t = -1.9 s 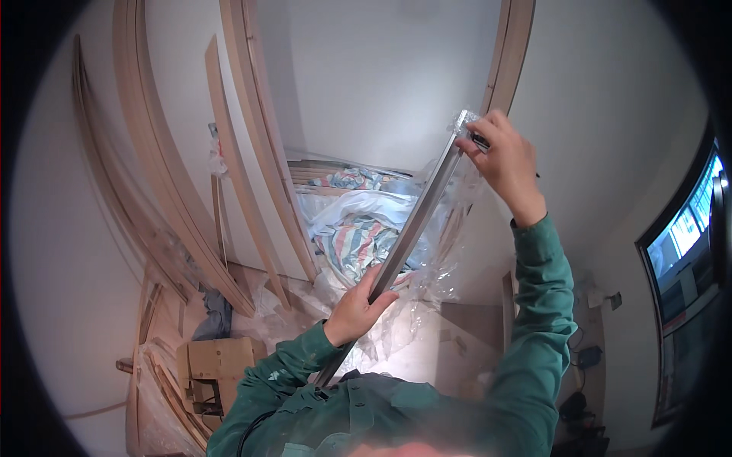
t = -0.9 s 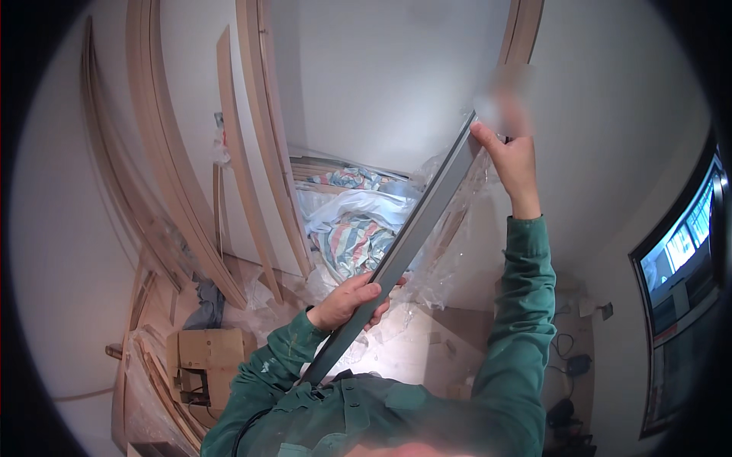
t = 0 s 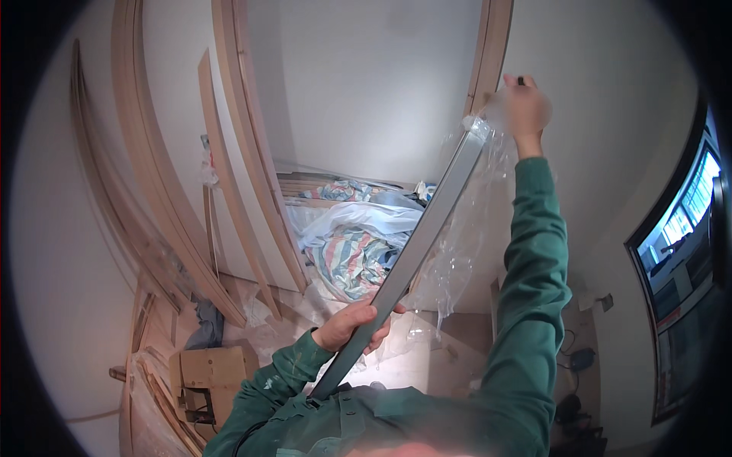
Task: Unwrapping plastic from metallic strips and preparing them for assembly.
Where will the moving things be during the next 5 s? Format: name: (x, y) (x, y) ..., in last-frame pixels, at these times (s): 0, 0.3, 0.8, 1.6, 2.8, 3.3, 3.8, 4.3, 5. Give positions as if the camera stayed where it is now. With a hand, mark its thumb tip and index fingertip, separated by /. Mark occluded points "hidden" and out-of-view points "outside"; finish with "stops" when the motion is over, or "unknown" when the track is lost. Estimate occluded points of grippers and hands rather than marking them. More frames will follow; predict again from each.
long grey metal strip: (405, 267) (404, 262) (421, 270) (429, 281) (407, 243) (400, 278) (397, 325) (404, 308) (378, 293)
clear plastic wrap: (463, 228) (473, 212) (454, 257) (474, 255) (371, 344) stops
black pen: (522, 82) (545, 74) (500, 154) (532, 160) (430, 215) (392, 256) (512, 186) (541, 163) (488, 196)
left hand: (375, 309)/(403, 311) (391, 309)/(393, 297) (414, 311)/(401, 288) (423, 316)/(412, 296) (349, 380)/(343, 370) (396, 318)/(393, 304) (359, 373)/(355, 351) (315, 397)/(313, 386) (266, 351)/(267, 343)
right hand: (512, 74)/(517, 84) (524, 67)/(528, 71) (481, 155)/(487, 158) (520, 157)/(529, 148) (413, 208)/(410, 206) (436, 217)/(419, 214) (565, 143)/(541, 138) (591, 113)/(568, 102) (496, 132)/(502, 130)

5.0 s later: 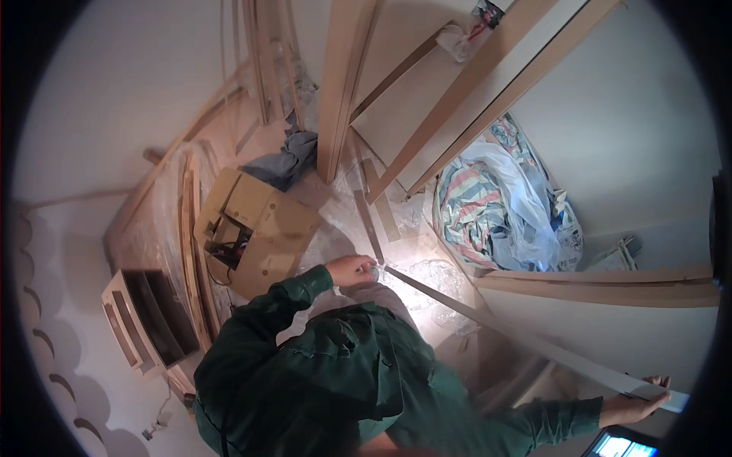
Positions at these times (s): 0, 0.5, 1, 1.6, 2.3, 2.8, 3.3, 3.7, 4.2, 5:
long grey metal strip: (526, 339) (528, 312) (508, 292) (509, 316) (531, 309) (525, 300) (556, 335) (575, 379) (605, 385) (640, 362)
black pen: (631, 395) (633, 401) (615, 418) (587, 440) (592, 428) (596, 424) (585, 431) (576, 419) (612, 408) (653, 378)
thin light wooden plank: (452, 101) (462, 89) (494, 94) (428, 34) (428, 28) (432, 30) (443, 23) stops
left hand: (372, 278)/(374, 264) (427, 140)/(429, 114) (454, 122)/(453, 103) (410, 46)/(416, 51) (413, 53)/(413, 50) (428, 50)/(413, 24) (531, 59)/(534, 28) (557, 53)/(559, 23) (555, 49)/(557, 20) (540, 39)/(540, 11)
right hand: (665, 397)/(668, 379) (650, 385)/(652, 373) (637, 405)/(633, 395) (611, 423)/(613, 419) (620, 406)/(617, 405) (624, 402)/(620, 403) (611, 414)/(611, 411) (598, 405)/(597, 402) (626, 393)/(622, 389) (665, 361)/(658, 364)

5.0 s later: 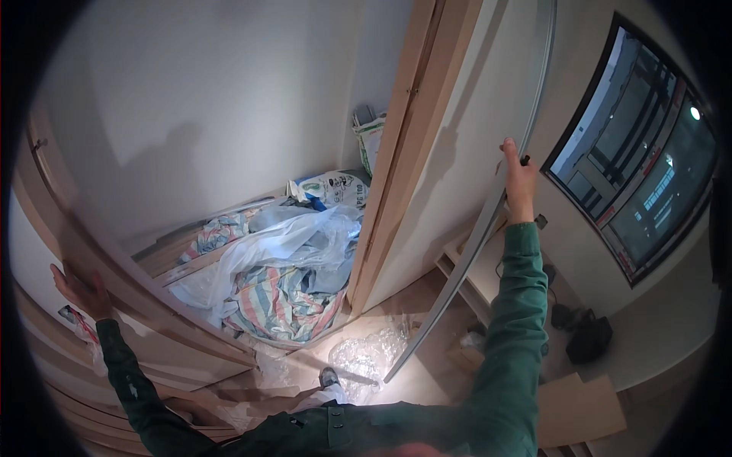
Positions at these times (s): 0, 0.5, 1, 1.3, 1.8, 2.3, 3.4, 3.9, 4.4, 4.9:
long grey metal strip: (496, 200) (494, 193) (482, 212) (480, 213) (441, 271) stops
black pen: (525, 161) (517, 159) (505, 178) (505, 179) (511, 244) outside outside outside outside outside
right hand: (510, 141)/(507, 146) (501, 142)/(498, 146) (488, 162)/(486, 166) (485, 167)/(484, 171) (504, 231)/(497, 218) outside outside outside outside outside

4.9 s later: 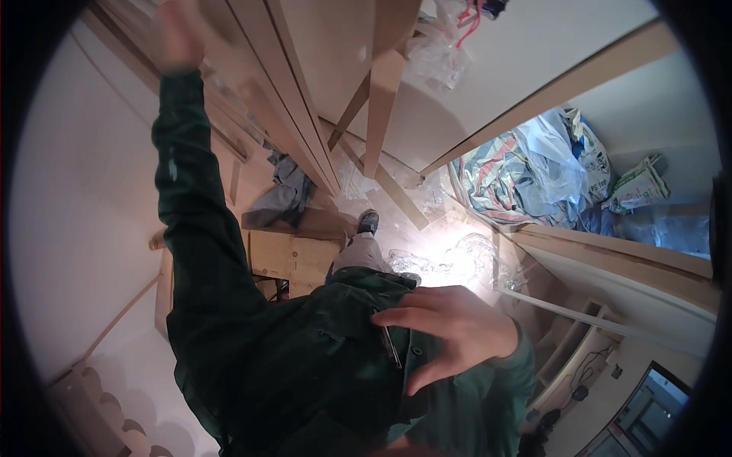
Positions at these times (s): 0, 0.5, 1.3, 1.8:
black pen: (389, 340) (339, 316) stops
right hand: (409, 382)/(388, 319) (463, 247)/(459, 251) (449, 283)/(446, 285) (444, 305)/(441, 307)

